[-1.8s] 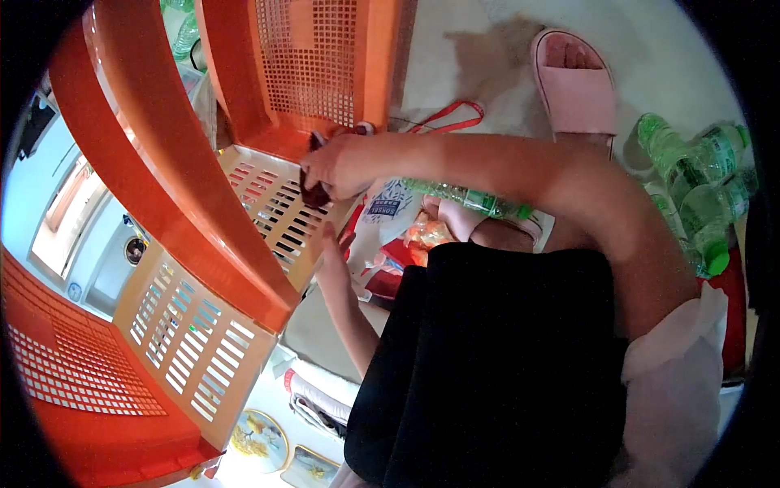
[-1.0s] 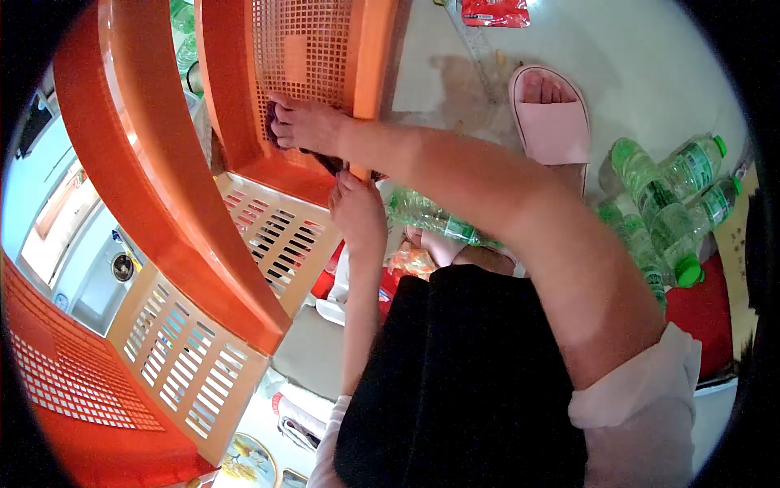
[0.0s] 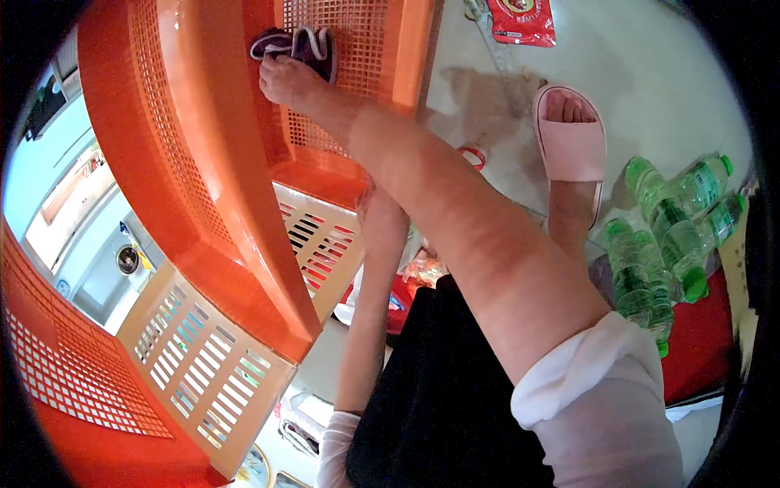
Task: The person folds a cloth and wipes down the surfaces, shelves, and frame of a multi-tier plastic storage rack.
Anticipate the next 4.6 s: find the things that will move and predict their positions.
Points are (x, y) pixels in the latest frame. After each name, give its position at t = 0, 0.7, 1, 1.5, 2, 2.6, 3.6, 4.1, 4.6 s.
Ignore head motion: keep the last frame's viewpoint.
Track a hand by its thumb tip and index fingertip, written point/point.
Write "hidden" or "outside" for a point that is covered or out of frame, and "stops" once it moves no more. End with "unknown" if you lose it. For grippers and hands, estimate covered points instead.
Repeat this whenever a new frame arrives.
purple cloth with white trim: (299, 51) (312, 75) (316, 113) (335, 108) (309, 111) (325, 42) (357, 21) (320, 115) (336, 48)
orange and beige plastic storage rack: (217, 226) (220, 228) (218, 225) (216, 218) (216, 219) (216, 219) (217, 215) stops
left hand: (401, 190)/(389, 174) (399, 195)/(389, 183) (399, 203)/(394, 188) (399, 197)/(381, 189) (399, 195)/(380, 181) stops
right hand: (273, 88)/(270, 78) (279, 96)/(274, 79) (291, 146)/(292, 140) (304, 99)/(298, 92) (310, 152)/(310, 148) (317, 44)/(309, 13) outside (304, 97)/(312, 63) (346, 97)/(320, 75)

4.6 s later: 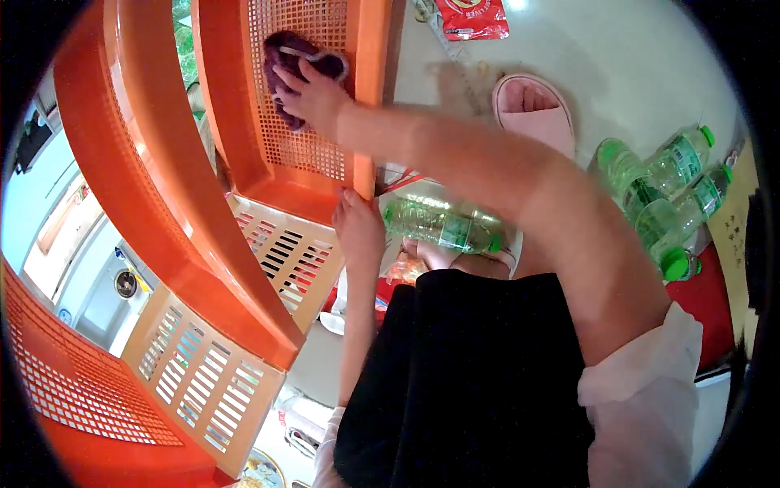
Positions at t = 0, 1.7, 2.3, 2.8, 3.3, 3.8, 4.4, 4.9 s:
purple cloth with white trim: (299, 68) (300, 155) (339, 89) (389, 24) (366, 130) (353, 145) (372, 23) outside
orange and beige plastic storage rack: (200, 234) (201, 243) (203, 242) (204, 241) (204, 244) (199, 232) (195, 219) (194, 214)
right hand: (313, 115)/(287, 95) (321, 183)/(322, 183) unknown

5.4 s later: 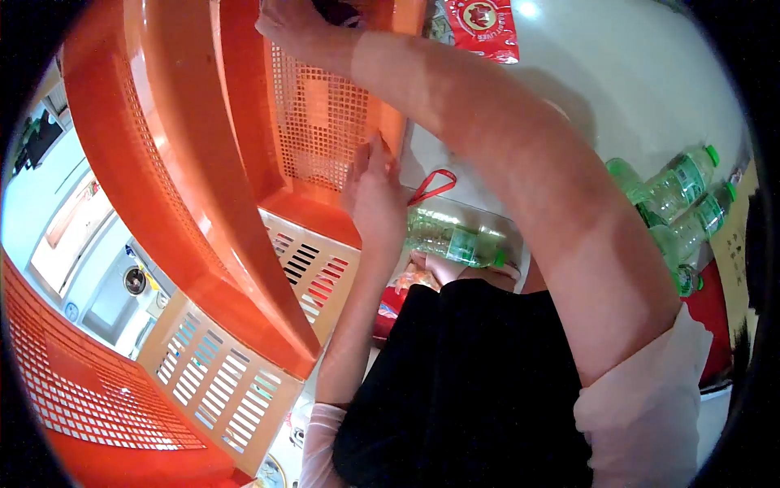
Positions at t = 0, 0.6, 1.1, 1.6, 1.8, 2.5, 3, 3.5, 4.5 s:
purple cloth with white trim: (334, 12) (310, 125) (208, 32) (257, 99) (264, 151) (359, 5) (313, 0) (374, 8) outside
orange and beige plastic storage rack: (214, 237) (211, 245) (209, 248) (205, 250) (206, 252) (209, 222) (213, 225) (230, 209) (200, 228)
left hand: (393, 168)/(377, 136) (398, 169)/(381, 145) (399, 174)/(382, 141) (400, 180)/(382, 153) (399, 173)/(379, 135) (390, 186)/(379, 155) (393, 178)/(379, 139) (404, 195)/(390, 158) (411, 157)/(383, 126)
right hand: (285, 15)/outside (263, 87)/(274, 84) (240, 39)/(242, 35) (226, 132)/(227, 127) (239, 183)/(239, 180) (332, 29)/outside (259, 21)/(258, 7) (303, 10)/outside (312, 12)/outside

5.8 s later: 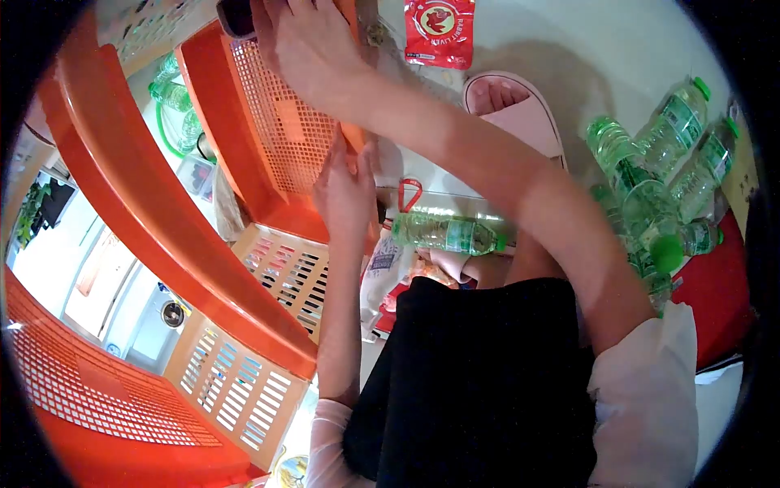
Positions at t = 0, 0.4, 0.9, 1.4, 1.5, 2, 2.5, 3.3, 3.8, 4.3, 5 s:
purple cloth with white trim: (241, 17) (260, 23) (151, 61) (359, 66) (306, 86) (355, 121) (424, 221) outside (321, 23) (368, 79) (351, 48)
orange and beige plastic storage rack: (193, 254) (188, 255) (183, 250) (181, 245) (186, 246) (202, 257) (208, 263) (159, 290) (162, 302) (163, 296) (176, 286)
left hand: (367, 155)/(339, 132) (365, 153)/(338, 133) (365, 159)/(351, 157) (374, 182)/(353, 180) (377, 192)/(352, 183) (369, 218)/(329, 218) (370, 230)/(339, 222) (299, 119)/(272, 98) (325, 236)/(324, 165) (290, 250)/(298, 170) (349, 226)/(335, 177)
right hand: (274, 49)/(272, 16) (208, 49)/(206, 38) (148, 35)/(136, 50) (366, 72)/(356, 57) (329, 102)/(324, 89) (305, 166)/(306, 159) (363, 187)/(366, 186) (376, 35)/outside (245, 264)/(179, 198) (318, 241)/(283, 180) (309, 219)/(229, 165)

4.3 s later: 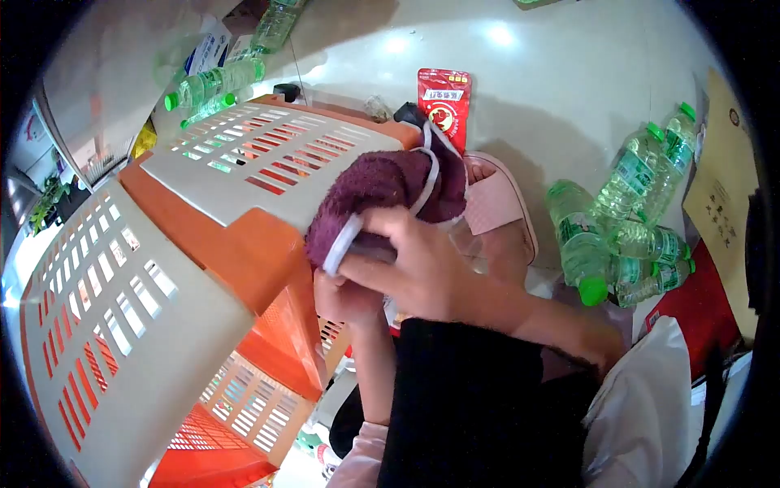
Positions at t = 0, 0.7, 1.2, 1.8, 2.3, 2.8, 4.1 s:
purple cloth with white trim: (384, 195) (378, 184) (400, 150) (420, 172) (460, 161) (346, 58) (144, 182)
orange and beige plastic storage rack: (244, 299) (242, 297) (235, 303) (219, 307) (219, 307) (212, 299) (214, 318)
left hand: (337, 278)/(347, 237) (365, 269)/(358, 239) (387, 224)/(371, 197) (383, 221)/(375, 178) (275, 346)/(281, 313) (227, 242)/(216, 237) (283, 286)/(251, 276)
right hand: (356, 273)/(341, 242) (354, 262)/(325, 234) (429, 174)/(405, 143) (436, 251)/(429, 157) (484, 217)/(465, 120) (345, 59)/(327, 43) (164, 203)/(148, 182)

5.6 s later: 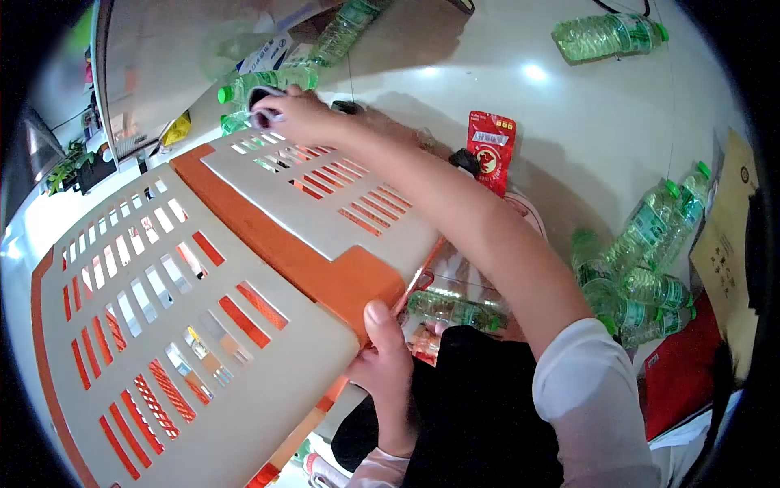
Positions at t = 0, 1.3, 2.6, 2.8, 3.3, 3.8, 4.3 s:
purple cloth with white trim: (266, 105) (391, 129) (439, 112) (395, 121) (347, 121) (277, 174) (439, 125)
orange and beige plastic storage rack: (280, 317) (288, 310) (273, 278) (265, 275) (255, 276) (249, 280) (267, 278)
left hand: (365, 298)/(321, 281) (389, 275)/(342, 264) (212, 232)/(242, 172) (196, 231)/(230, 166) (165, 288)/(206, 173) (171, 280)/(210, 181) (193, 301)/(206, 205)
right hand: (267, 128)/(255, 113) (391, 148)/(371, 137) (424, 142)/(429, 115) (385, 163)/(386, 127) (338, 177)/(333, 127) (248, 261)/(268, 199) (429, 136)/(422, 118)

